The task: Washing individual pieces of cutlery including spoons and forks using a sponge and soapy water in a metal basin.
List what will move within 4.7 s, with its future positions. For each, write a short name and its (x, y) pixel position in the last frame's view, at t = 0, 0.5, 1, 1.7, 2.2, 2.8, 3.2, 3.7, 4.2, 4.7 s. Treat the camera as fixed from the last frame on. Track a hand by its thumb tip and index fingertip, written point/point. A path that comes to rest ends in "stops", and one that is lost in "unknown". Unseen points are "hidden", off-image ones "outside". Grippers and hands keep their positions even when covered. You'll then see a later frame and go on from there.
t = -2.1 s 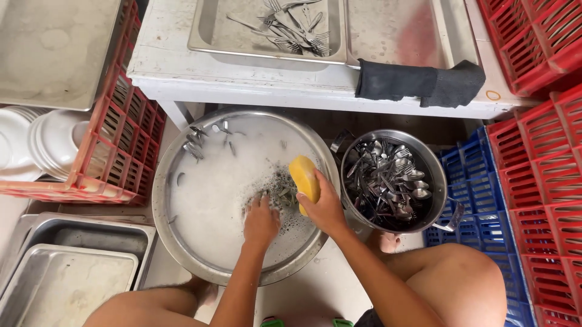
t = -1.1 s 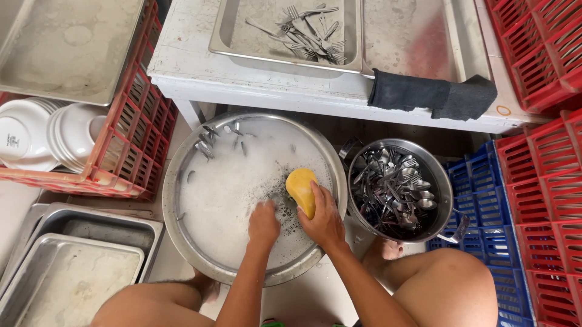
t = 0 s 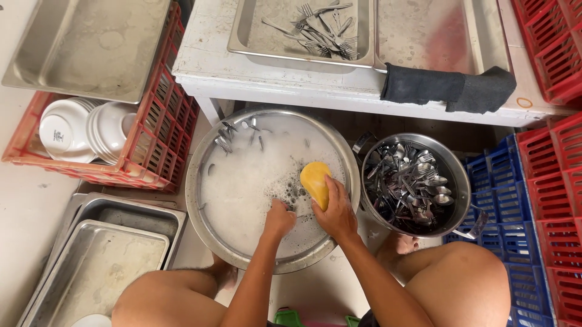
yellow sponge: (316, 183) (313, 183) (310, 193) (308, 134) (301, 148) (300, 153) (304, 143) (300, 148) (296, 162) (306, 175)
metal spoon: hidden hidden hidden (282, 130) hidden hidden hidden (290, 137) (283, 140) (294, 158)
left hand: (293, 216)/(289, 210) (305, 228)/(301, 227) (290, 220)/(290, 216) (276, 156)/(280, 145) (284, 169)/(295, 161) (281, 167)/(286, 163) (282, 169)/(289, 164) (283, 159)/(289, 148) (273, 139)/(294, 143) (284, 163)/(292, 158)
right hand: (313, 202)/(327, 175) (311, 203)/(323, 176) (308, 208)/(319, 192) (314, 161)/(306, 116) (303, 168)/(292, 140) (310, 170)/(291, 148) (315, 159)/(299, 140) (312, 167)/(296, 143) (309, 180)/(291, 156) (319, 184)/(300, 176)

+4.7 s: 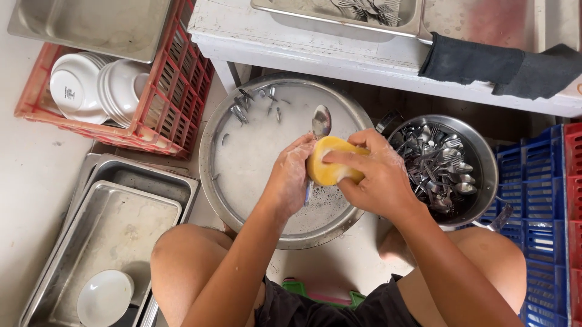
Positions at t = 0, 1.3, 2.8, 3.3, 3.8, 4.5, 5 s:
yellow sponge: (334, 160) (345, 118) (324, 153) (313, 169) (292, 177) (276, 167) (279, 170)
metal spoon: (318, 138) (318, 135) (308, 131) (325, 132) (326, 131) (309, 162) (305, 158)
left hand: (308, 143)/(316, 138) (313, 160)/(319, 145) (301, 145)/(316, 155) (316, 157)/(324, 171) (293, 187)/(301, 185) (287, 181)/(287, 170) (288, 182)/(289, 169)
right hand: (346, 171)/(327, 161) (351, 136)/(343, 114) (322, 164)/(316, 134) (323, 132)/(317, 137) (328, 132)/(321, 139) (310, 161)/(304, 164) (306, 166)/(307, 167)

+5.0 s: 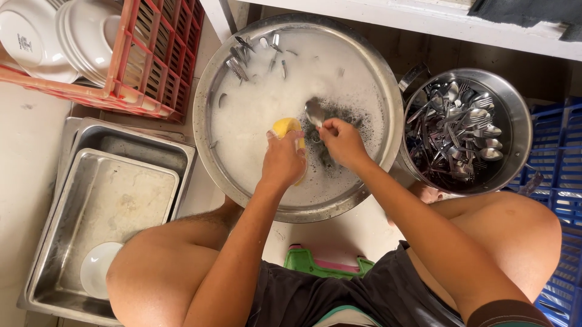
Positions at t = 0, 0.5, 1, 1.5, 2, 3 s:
yellow sponge: (289, 136) (291, 134) (291, 134) (293, 133) (322, 128) (414, 149)
metal spoon: (318, 122) (326, 135) (326, 116) (329, 138) (348, 93) (426, 128)
left hand: (300, 152)/(301, 135) (302, 150)/(301, 134) (303, 150)/(301, 134) (306, 149)/(303, 133) (328, 131)/(330, 119) (428, 131)/(428, 116)
right hand: (319, 131)/(319, 133) (325, 138)/(323, 139) (324, 119)/(326, 115) (329, 139)/(326, 137) (350, 92)/(347, 92) (424, 131)/(422, 131)

